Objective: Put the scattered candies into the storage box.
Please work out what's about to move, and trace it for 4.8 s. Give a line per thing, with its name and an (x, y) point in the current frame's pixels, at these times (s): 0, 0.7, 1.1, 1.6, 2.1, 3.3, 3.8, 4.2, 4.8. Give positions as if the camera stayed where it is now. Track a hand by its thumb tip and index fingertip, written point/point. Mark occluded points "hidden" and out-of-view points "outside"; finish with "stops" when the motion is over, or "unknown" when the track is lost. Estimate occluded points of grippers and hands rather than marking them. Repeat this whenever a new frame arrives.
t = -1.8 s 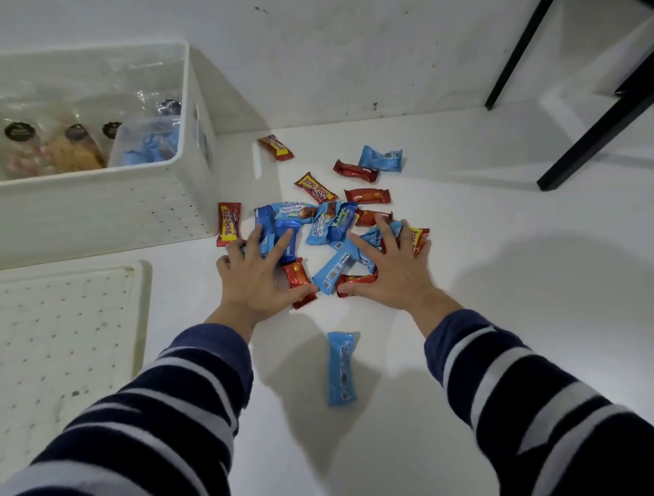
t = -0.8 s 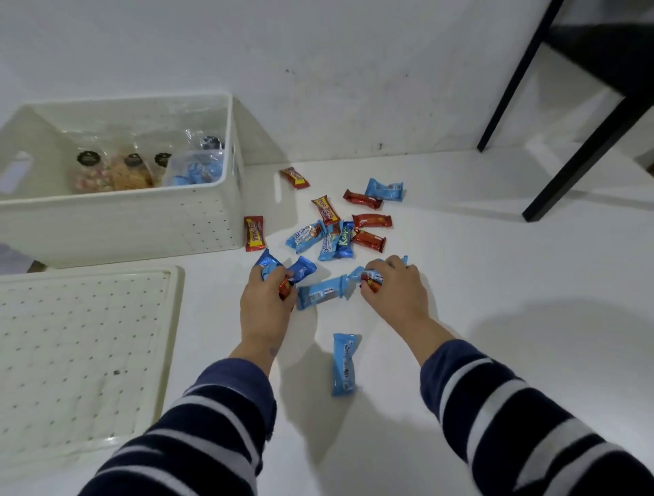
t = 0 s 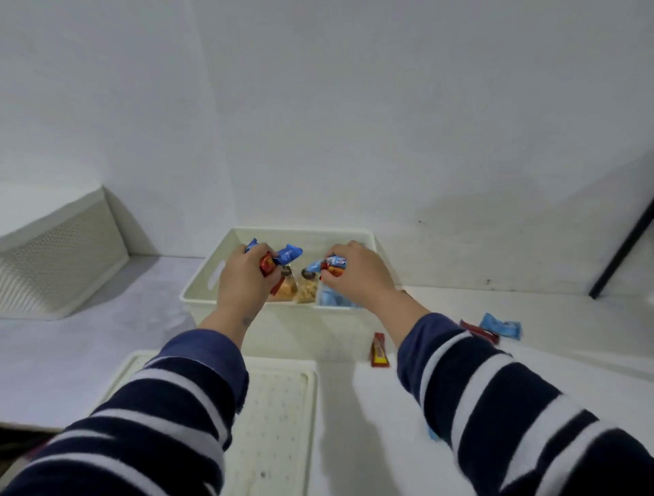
handful of blue and red candies: (273, 258) (276, 297) stops
handful of blue and red candies: (329, 267) (284, 314) hidden hidden hidden hidden hidden hidden hidden
bunch of light blue and red-yellow candies: (424, 358) (424, 358) (424, 358) (424, 358) (424, 358) (412, 373) (410, 378) (418, 389) (407, 380)
bunch of red and blue candies: (482, 331) (482, 331) (482, 331) (482, 331) (482, 331) (478, 348) (469, 351) (477, 373) (470, 379)
left hand: (279, 268)/(276, 259) (257, 304)/(259, 281) (297, 271)/(299, 260) (426, 302)/(418, 288) (487, 429)/(460, 400) (435, 304)/(429, 299) (427, 332)/(420, 331) (455, 382)/(425, 355) (428, 394)/(422, 368)
right hand: (322, 271)/(322, 263) (260, 300)/(271, 291) (306, 261)/(310, 257) (452, 309)/(452, 298) (501, 410)/(492, 397) (471, 322)/(469, 313) (440, 334)/(446, 327) (452, 357)/(452, 345) (451, 398)/(443, 364)

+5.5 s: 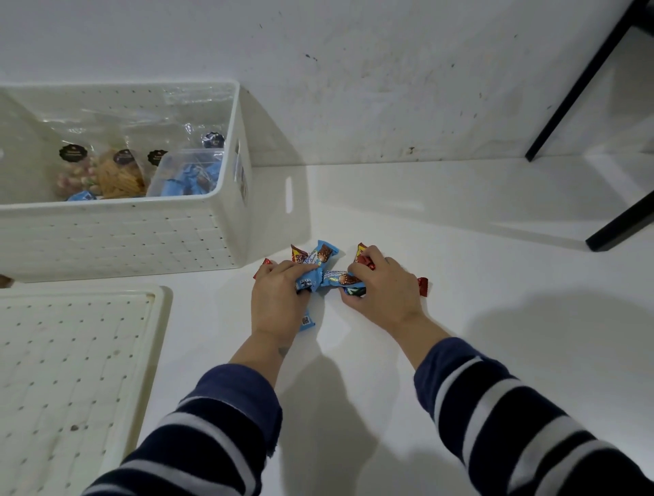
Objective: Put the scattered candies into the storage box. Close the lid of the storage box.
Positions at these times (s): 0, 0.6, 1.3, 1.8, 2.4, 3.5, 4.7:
bunch of light blue and red-yellow candies: (306, 276) (306, 285) (299, 290) (297, 282) outside (11, 198) hidden
bunch of red and blue candies: (366, 276) (364, 283) (357, 277) (374, 258) (200, 81) (60, 194) hidden
white perforated box lid: (56, 384) (56, 384) (56, 384) (56, 384) (56, 384) (56, 384) (148, 350)
left hand: (302, 288)/(309, 263) (300, 298)/(307, 270) (290, 303)/(299, 276) (289, 297)/(298, 264) (26, 159)/(27, 93) (8, 158)/(16, 123) outside
right hand: (344, 293)/(355, 282) (347, 309)/(357, 294) (346, 286)/(363, 272) (365, 272)/(382, 258) (180, 105)/(217, 72) (0, 140)/(59, 130) (41, 436)/(122, 376)

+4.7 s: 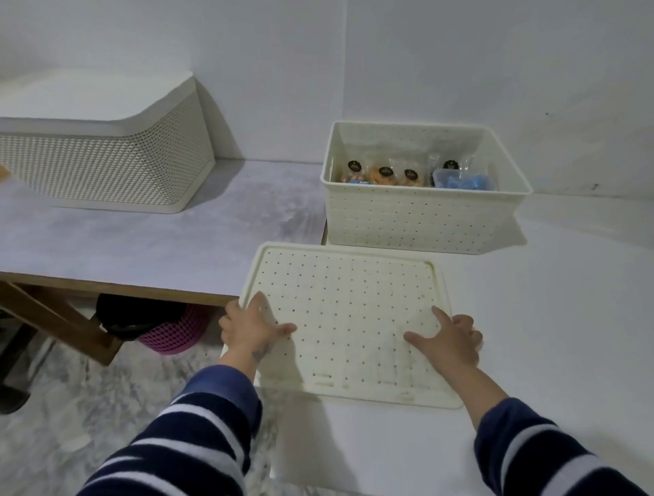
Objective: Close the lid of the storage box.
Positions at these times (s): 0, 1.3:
white perforated box lid: (347, 319) (403, 180)
left hand: (296, 322)/(261, 294) (383, 154)/(350, 151)
right hand: (404, 330)/(435, 307) (468, 154)/(496, 143)

